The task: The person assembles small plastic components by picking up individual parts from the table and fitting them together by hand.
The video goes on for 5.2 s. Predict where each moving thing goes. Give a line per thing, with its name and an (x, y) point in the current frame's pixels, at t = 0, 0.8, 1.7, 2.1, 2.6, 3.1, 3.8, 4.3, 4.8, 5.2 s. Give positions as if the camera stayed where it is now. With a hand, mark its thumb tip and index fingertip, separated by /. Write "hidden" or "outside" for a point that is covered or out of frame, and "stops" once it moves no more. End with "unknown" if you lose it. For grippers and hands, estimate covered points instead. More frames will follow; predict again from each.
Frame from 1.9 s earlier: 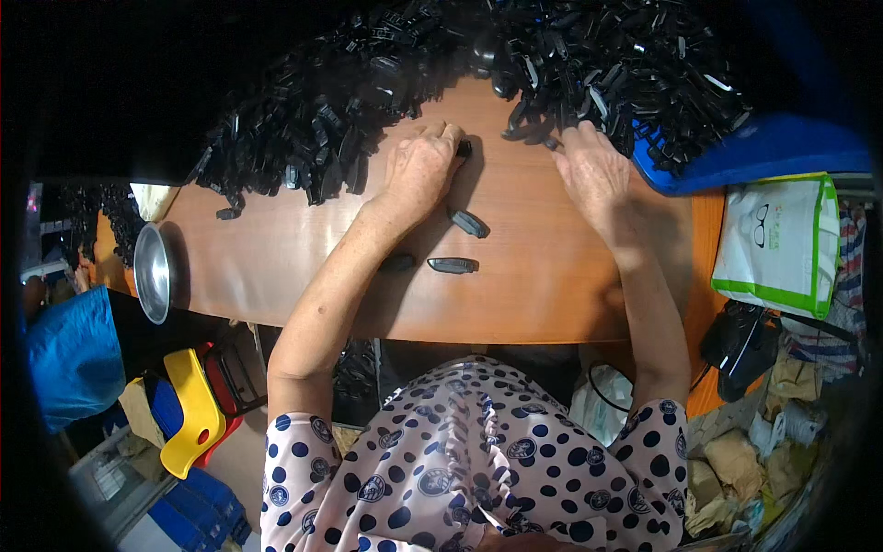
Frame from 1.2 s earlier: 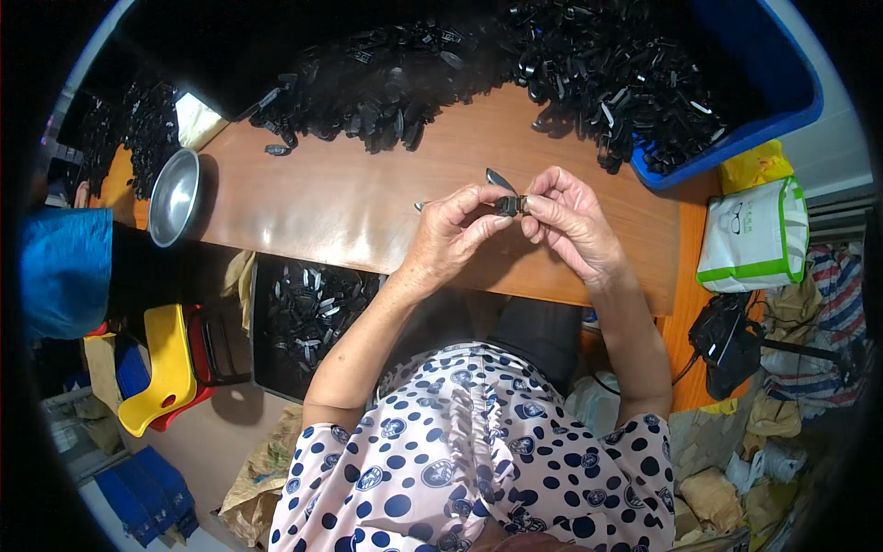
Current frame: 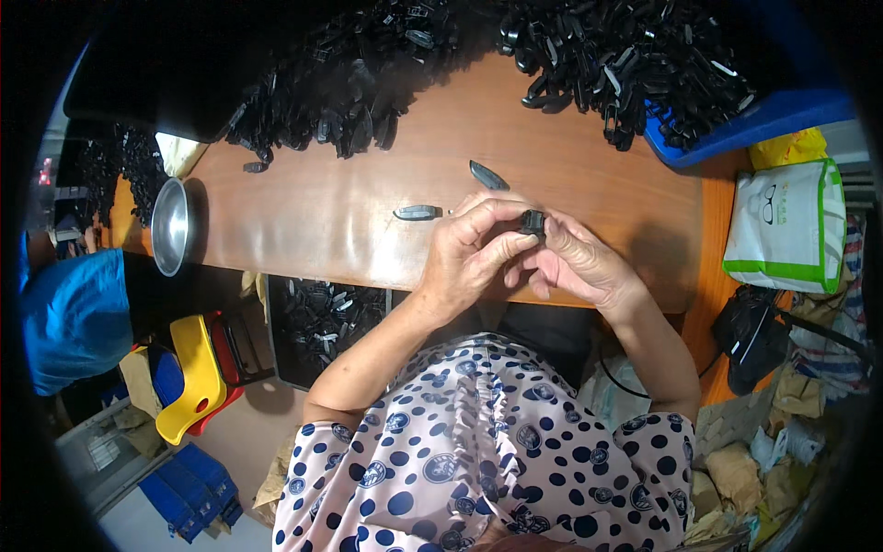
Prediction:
black plastic clip body: (255, 167) (255, 167) (264, 168) (388, 182) (482, 236) (493, 234) (490, 205) hidden hidden hidden
black plastic loop piece: (538, 101) (541, 102) (512, 165) (456, 193) (504, 232) (509, 234) hidden hidden hidden hidden
black plastic clip body: hidden hidden hidden hidden hidden hidden hidden (383, 114) (439, 169) (458, 213)
black plastic loop piece: hidden hidden hidden (530, 98) (530, 98) (530, 98) (530, 98) (521, 95) (476, 172) (473, 224)
left hand: (524, 242)/(523, 218) (493, 194)/(487, 176) (265, 169)/(259, 160) (386, 198)/(393, 180) (479, 243)/(483, 214) (492, 244)/(491, 223) (479, 200)/(485, 189) (375, 145)/(390, 131) (438, 187)/(425, 175) (455, 228)/(454, 204)
right hand: (555, 219)/(501, 221) (564, 115)/(560, 95) (510, 163)/(517, 159) (457, 198)/(456, 186) (513, 230)/(503, 220) (510, 235)/(519, 231) (500, 192)/(466, 208) (536, 103)/(530, 90) (491, 168)/(498, 157) (491, 214)/(493, 205)

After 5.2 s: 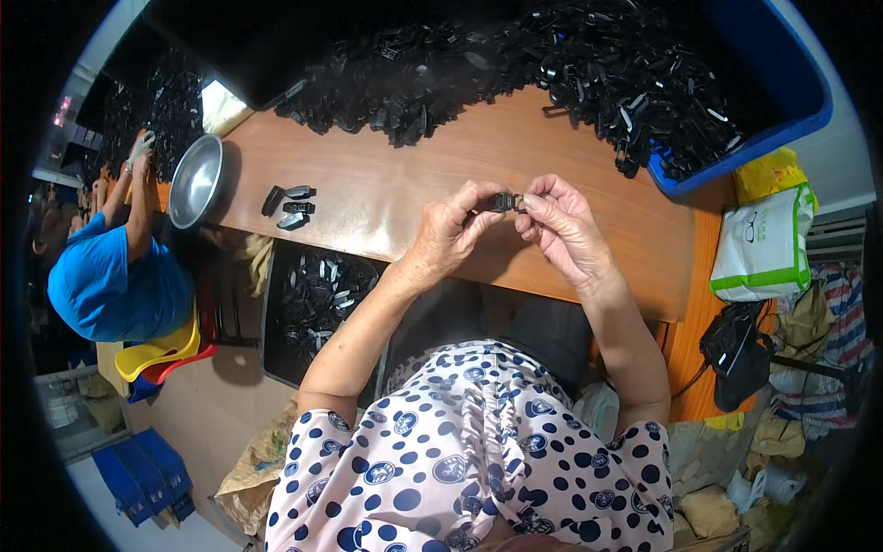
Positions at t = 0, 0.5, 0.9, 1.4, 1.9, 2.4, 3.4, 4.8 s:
black plastic clip body: (498, 203) (509, 227) (518, 230) (493, 220) (461, 221) stops
black plastic loop piece: (520, 203) (526, 228) hidden hidden hidden hidden hidden hidden
black plastic clip body: hidden hidden hidden hidden hidden (468, 144) (522, 246) (487, 209)
black plastic loop piece: (555, 110) (555, 110) (555, 110) (555, 110) (549, 131) (542, 156) (539, 249) hidden
left hand: (496, 213)/(499, 191) (500, 233)/(506, 215) (516, 244)/(519, 230) (503, 218)/(507, 216) (422, 139)/(427, 127) (461, 153)/(458, 142) (519, 251)/(524, 234) (399, 148)/(416, 135)
right hand: (534, 198)/(534, 194) (528, 224)/(535, 219) (537, 227)/(519, 233) (509, 224)/(494, 232) (542, 123)/(557, 111) (548, 157)/(543, 154) (538, 244)/(543, 245) (582, 118)/(578, 120)

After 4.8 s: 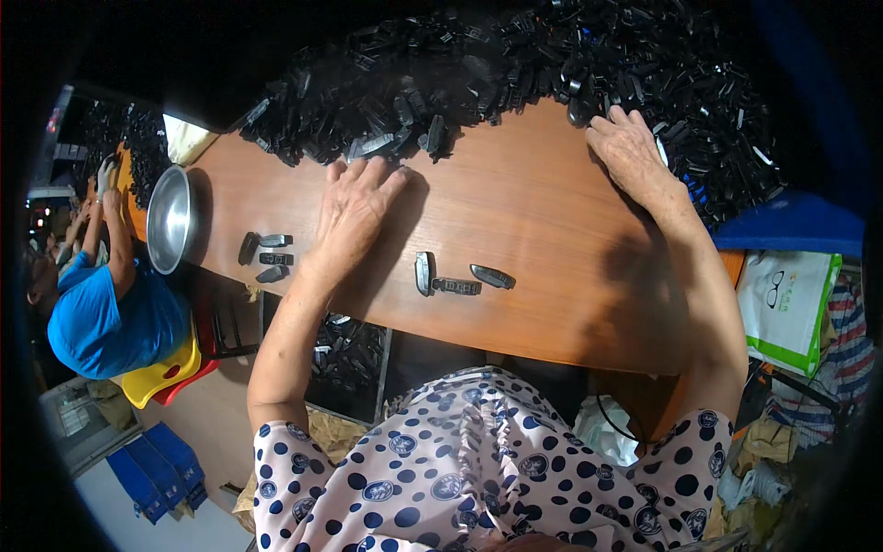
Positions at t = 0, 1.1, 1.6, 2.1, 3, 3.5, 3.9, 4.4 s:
black plastic clip body: hidden (550, 303) (538, 335) (557, 332) (363, 225) stops
black plastic loop piece: hidden (572, 314) (555, 332) hidden hidden hidden hidden hidden
black plastic clip body: hidden hidden hidden hidden (378, 147) (457, 233) (511, 303) (529, 321)
black plastic loop piece: hidden (583, 206) (583, 206) (583, 206) (571, 203) (535, 263) (552, 327) (570, 349)
left hand: (381, 189)/(401, 172) (542, 319)/(552, 296) (530, 340)/(542, 324) (544, 334)/(551, 313) (378, 153)/(375, 133) (458, 218)/(466, 193) (505, 302)/(521, 270) (527, 340)/(534, 307)
right hand: (607, 144)/(601, 145) (583, 315)/(578, 303) (556, 332)/(562, 327) (574, 324)/(520, 312) (586, 204)/(580, 192) (546, 263)/(554, 251) (549, 321)/(556, 316) (564, 344)/(578, 338)

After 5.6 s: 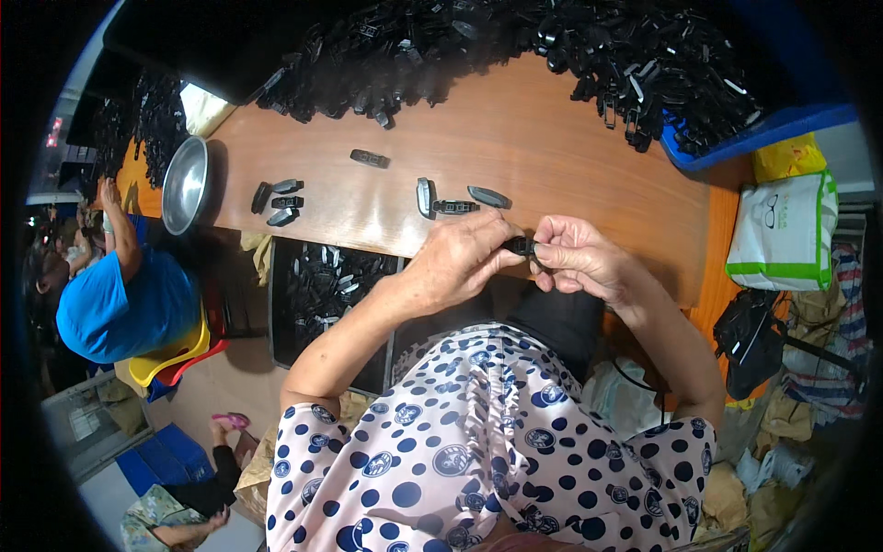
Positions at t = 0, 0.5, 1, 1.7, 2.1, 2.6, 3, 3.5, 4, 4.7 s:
black plastic clip body: (517, 246) (509, 259) (501, 242) (481, 265) (463, 249) (474, 247) (479, 249) (479, 258) (480, 274) (486, 274)
black plastic loop piece: (534, 250) (521, 260) hidden hidden hidden (504, 244) (505, 245) (503, 255) (494, 273) hidden
left hand: (511, 260)/(514, 239) (508, 272)/(508, 249) (501, 252)/(506, 231) (471, 279)/(484, 252) (463, 257)/(464, 240) (467, 256)/(468, 240) (474, 261)/(474, 238) (476, 268)/(477, 243) (480, 282)/(478, 262) (482, 282)/(485, 266)
right hand: (538, 252)/(540, 253) (526, 265)/(530, 267) (509, 239)/(503, 236) (485, 285)/(465, 265) (484, 266)/(479, 238) (499, 258)/(497, 237) (504, 256)/(496, 239) (501, 263)/(493, 251) (497, 269)/(501, 268) (496, 269)/(484, 272)

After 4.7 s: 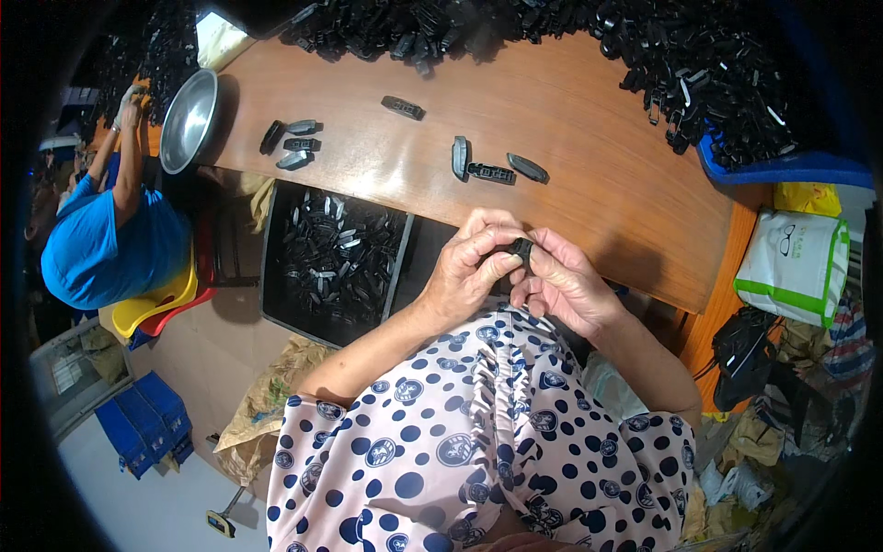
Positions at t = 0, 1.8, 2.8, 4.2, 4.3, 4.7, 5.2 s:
left hand: (516, 258)/(519, 242) (313, 143)/(314, 128) (309, 28)/(290, 10) (456, 66)/(450, 43) (464, 69)/(468, 48) (431, 97)/(448, 72) (510, 163)/(513, 145)
right hand: (533, 247)/(515, 247) (347, 191)/(323, 131) (602, 38)/(632, 7) (605, 65)/(614, 56) (628, 61)/(639, 51) (625, 110)/(626, 96) (630, 123)/(620, 111)

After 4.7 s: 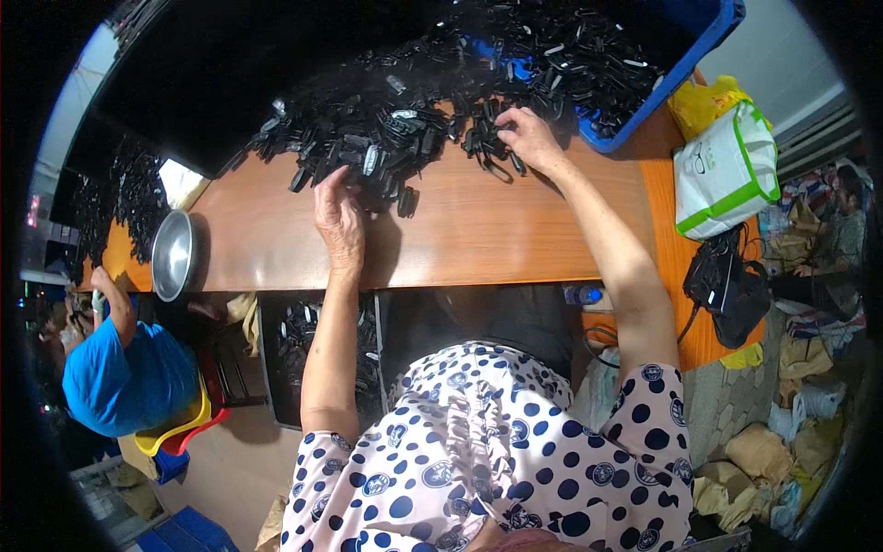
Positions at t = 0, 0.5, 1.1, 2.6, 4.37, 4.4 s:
black plastic clip body: hidden (424, 220) (422, 233) (453, 271) hidden hidden
black plastic loop piece: hidden (495, 150) (481, 217) (469, 270) hidden hidden
left hand: (344, 192)/(348, 169) (419, 221)/(420, 206) (419, 246)/(420, 225) (455, 281)/(451, 264) (406, 208)/(398, 199) (409, 205)/(398, 192)
right hand: (502, 135)/(500, 124) (502, 144)/(491, 139) (478, 222)/(480, 215) (470, 266)/(469, 265) (496, 191)/(499, 178) (497, 187)/(499, 176)

